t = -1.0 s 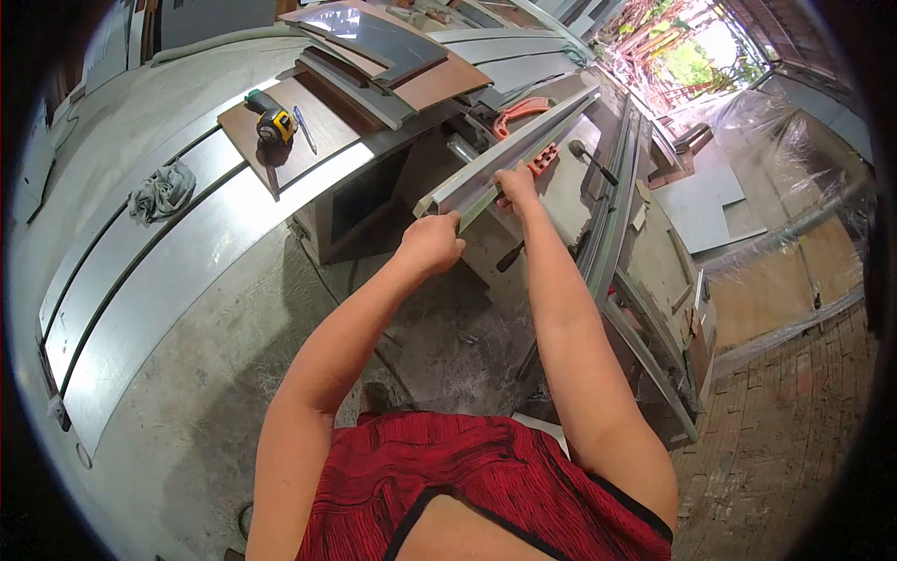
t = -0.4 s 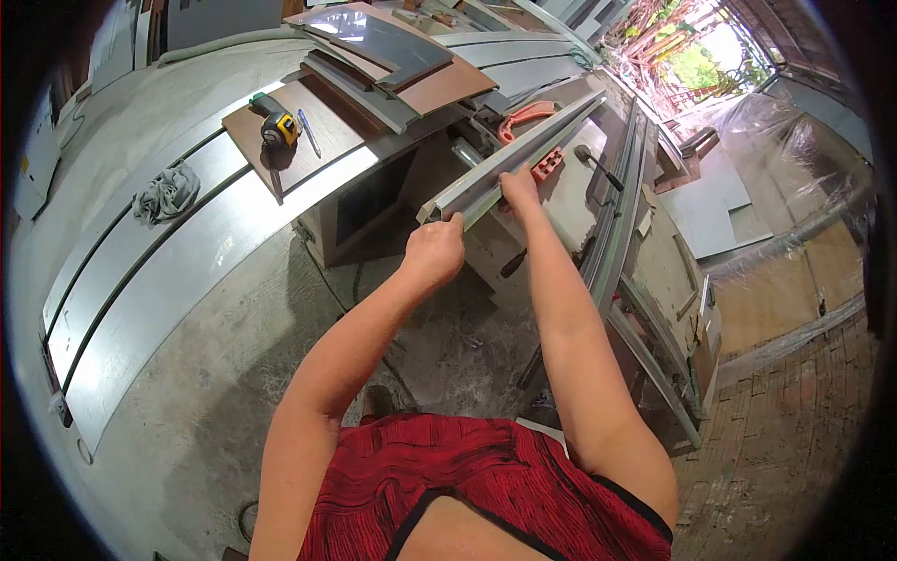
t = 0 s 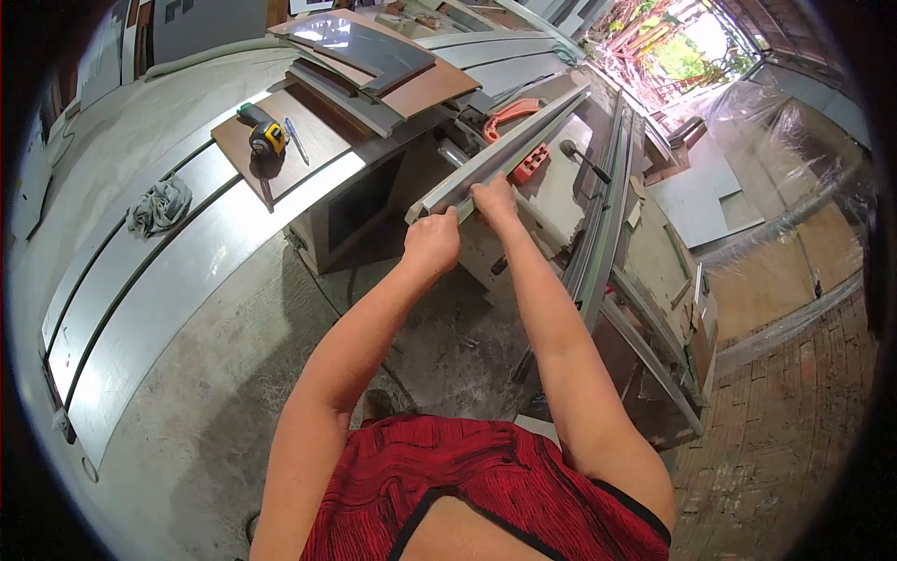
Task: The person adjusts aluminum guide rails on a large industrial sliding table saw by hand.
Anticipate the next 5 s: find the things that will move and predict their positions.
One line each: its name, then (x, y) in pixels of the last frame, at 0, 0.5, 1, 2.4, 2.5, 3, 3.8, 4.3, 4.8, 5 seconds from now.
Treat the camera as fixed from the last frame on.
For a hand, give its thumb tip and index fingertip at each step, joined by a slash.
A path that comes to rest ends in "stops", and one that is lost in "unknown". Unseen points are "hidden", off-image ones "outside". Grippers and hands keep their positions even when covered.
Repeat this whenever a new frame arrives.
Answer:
long grey-green profile strip: (512, 161) (513, 161) (515, 163) (521, 154) (520, 152) (522, 151) (526, 147) (530, 141) stops
left hand: (450, 229)/(448, 220) (452, 240)/(447, 217) (445, 233)/(445, 227) (451, 225)/(451, 217) (453, 223)/(451, 217) (471, 214)/(472, 215) (481, 202)/(477, 203) stops
right hand: (481, 186)/(496, 177) (485, 181)/(491, 179) (482, 183)/(503, 172) (485, 177)/(508, 169) (483, 174)/(508, 168) (482, 177)/(508, 172) (483, 181)/(510, 173) (491, 174)/(514, 167) (499, 168)/(511, 164) (504, 166)/(512, 161)

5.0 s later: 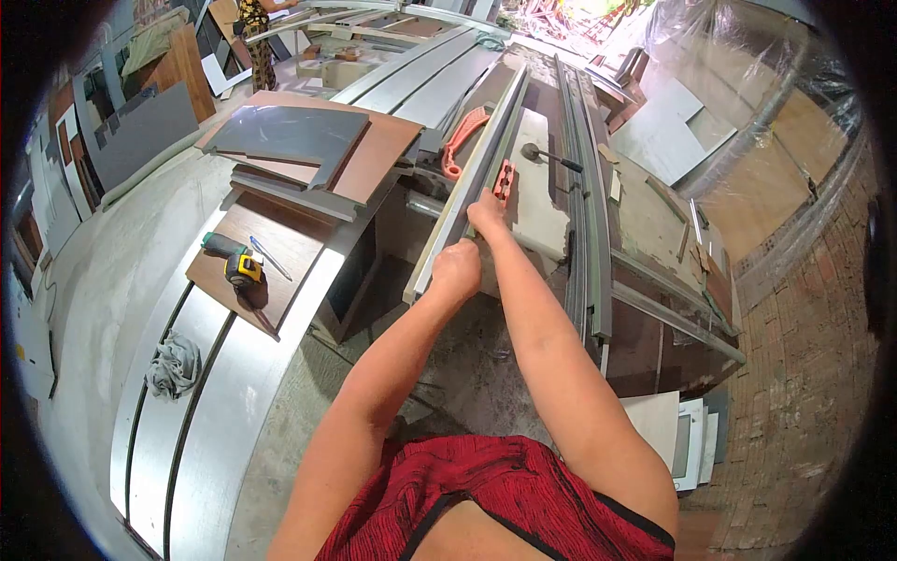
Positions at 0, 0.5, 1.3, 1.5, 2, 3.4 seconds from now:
right hand: (476, 206)/(482, 195) (475, 205)/(481, 197) (470, 203)/(483, 197) (469, 204)/(487, 194) (470, 203)/(483, 197) (491, 186)/(491, 184)

